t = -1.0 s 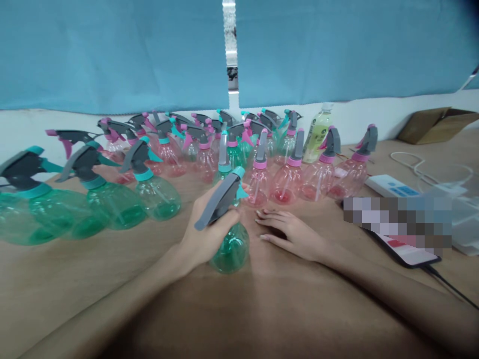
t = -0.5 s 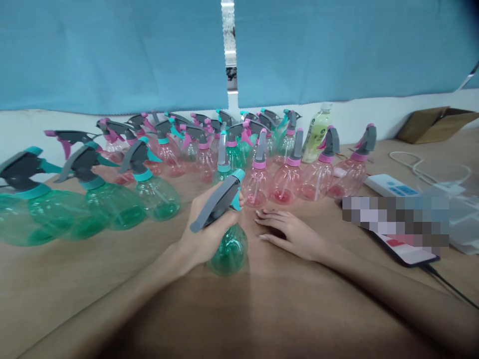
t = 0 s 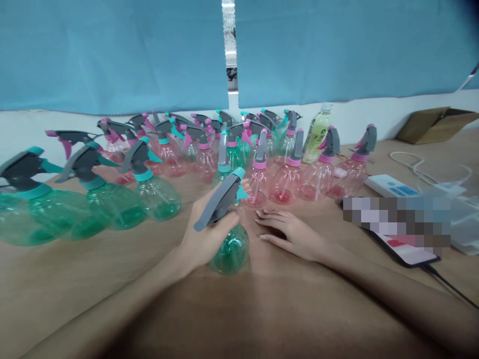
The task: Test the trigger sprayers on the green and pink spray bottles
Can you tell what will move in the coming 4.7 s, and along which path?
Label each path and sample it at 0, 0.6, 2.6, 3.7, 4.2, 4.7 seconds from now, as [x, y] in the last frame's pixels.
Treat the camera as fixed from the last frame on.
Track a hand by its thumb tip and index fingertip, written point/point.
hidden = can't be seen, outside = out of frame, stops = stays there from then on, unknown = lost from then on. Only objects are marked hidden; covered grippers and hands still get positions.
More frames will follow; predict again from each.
green spray bottle with grey and teal trigger: [229, 234] [229, 234] [230, 234] [200, 253] [180, 230] [191, 197]
left hand: [236, 210]/[244, 202] [237, 212]/[247, 195] [241, 204]/[241, 201] [215, 226]/[205, 189] [143, 265]/[133, 223] [130, 273]/[138, 248]
right hand: [263, 240]/[254, 222] [264, 240]/[254, 222] [263, 237]/[256, 223] [189, 288]/[210, 238] [167, 252]/[186, 211] [180, 206]/[198, 190]

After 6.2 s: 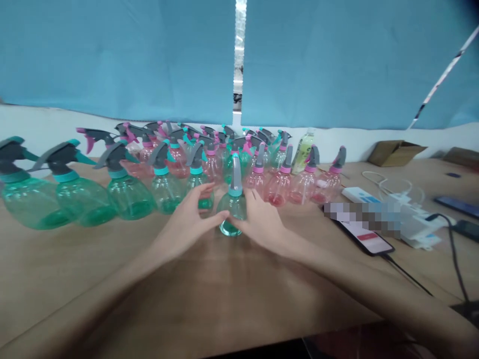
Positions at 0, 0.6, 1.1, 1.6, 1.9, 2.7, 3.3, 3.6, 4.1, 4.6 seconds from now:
green spray bottle with grey and teal trigger: [234, 206] [245, 233] [237, 228] [238, 224] stops
left hand: [227, 212]/[216, 186] [258, 205]/[256, 186] [246, 205]/[250, 197] [246, 204]/[246, 206] [246, 205]/[249, 202] [246, 205]/[252, 195] [249, 205]/[252, 197] [247, 206]/[248, 201] stops
right hand: [227, 212]/[240, 195] [226, 261]/[243, 214] [258, 238]/[252, 217] [253, 235]/[247, 216] stops

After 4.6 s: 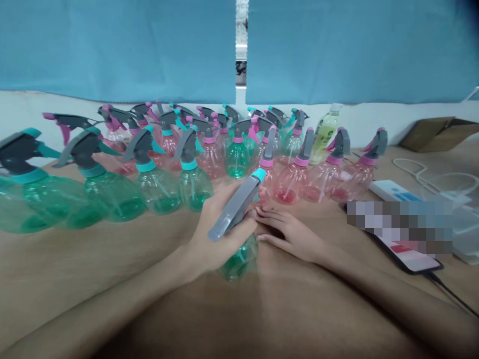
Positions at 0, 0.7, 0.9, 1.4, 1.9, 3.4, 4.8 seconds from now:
green spray bottle with grey and teal trigger: [238, 246] [237, 249] [237, 249] [240, 244] [241, 237] [240, 235] [241, 234]
left hand: [248, 217]/[253, 210] [250, 218]/[252, 217] [250, 218]/[255, 216] [259, 215]/[260, 198] [259, 218]/[266, 184] [252, 215]/[258, 194] [251, 213]/[258, 193]

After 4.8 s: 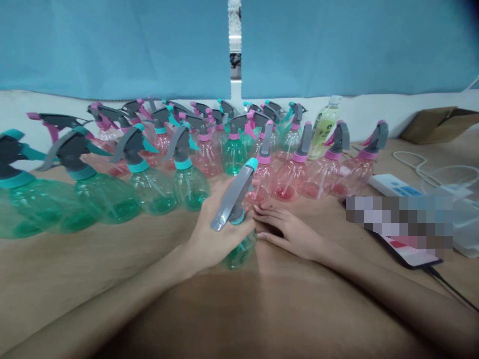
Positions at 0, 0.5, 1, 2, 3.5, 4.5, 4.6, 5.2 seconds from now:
green spray bottle with grey and teal trigger: [237, 234] [238, 234] [237, 236] [237, 235] [238, 236] [241, 244] [241, 247] [206, 271]
left hand: [247, 212]/[255, 192] [247, 213]/[254, 188] [245, 214]/[252, 196] [248, 212]/[250, 191] [248, 211]/[251, 183] [253, 211]/[253, 189] [258, 211]/[253, 186] [259, 238]/[247, 178]
right hand: [260, 239]/[251, 216] [260, 239]/[251, 216] [260, 239]/[250, 217] [260, 239]/[251, 215] [260, 239]/[252, 216] [276, 248]/[264, 222] [280, 257]/[266, 226] [217, 263]/[228, 214]

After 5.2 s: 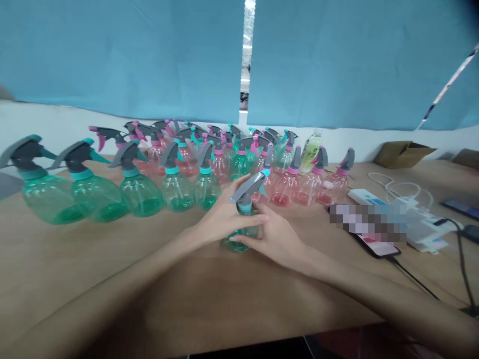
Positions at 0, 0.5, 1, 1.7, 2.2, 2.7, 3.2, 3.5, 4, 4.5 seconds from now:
green spray bottle with grey and teal trigger: [242, 220] [228, 192] [231, 183] [241, 175] stops
pink spray bottle with grey and pink trigger: [265, 181] [265, 181] [265, 181] [265, 181] [262, 182] [264, 186] [266, 226] [248, 240] [233, 238] [237, 225]
left hand: [266, 217]/[258, 179] [213, 230]/[212, 213] [222, 229]/[224, 218] [235, 225]/[238, 220] [244, 226]/[246, 229] [243, 217]/[246, 218] [278, 216]/[264, 183] [264, 208]/[261, 194] [242, 209]/[248, 194] [244, 204]/[246, 197]
right hand: [235, 239]/[242, 206] [236, 204]/[244, 190] [239, 197]/[243, 180] [275, 189]/[272, 184] [254, 183]/[265, 174] [258, 187]/[268, 179] [257, 236]/[260, 207] [247, 266]/[249, 222] [266, 244]/[259, 221] [262, 244]/[253, 224]

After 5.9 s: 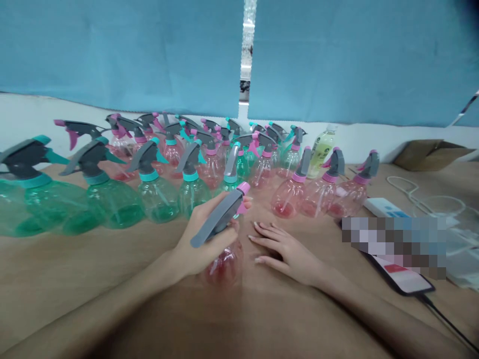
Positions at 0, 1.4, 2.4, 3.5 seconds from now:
left hand: [238, 227]/[248, 213] [236, 227]/[235, 220] [234, 226]/[241, 218] [237, 222]/[251, 200]

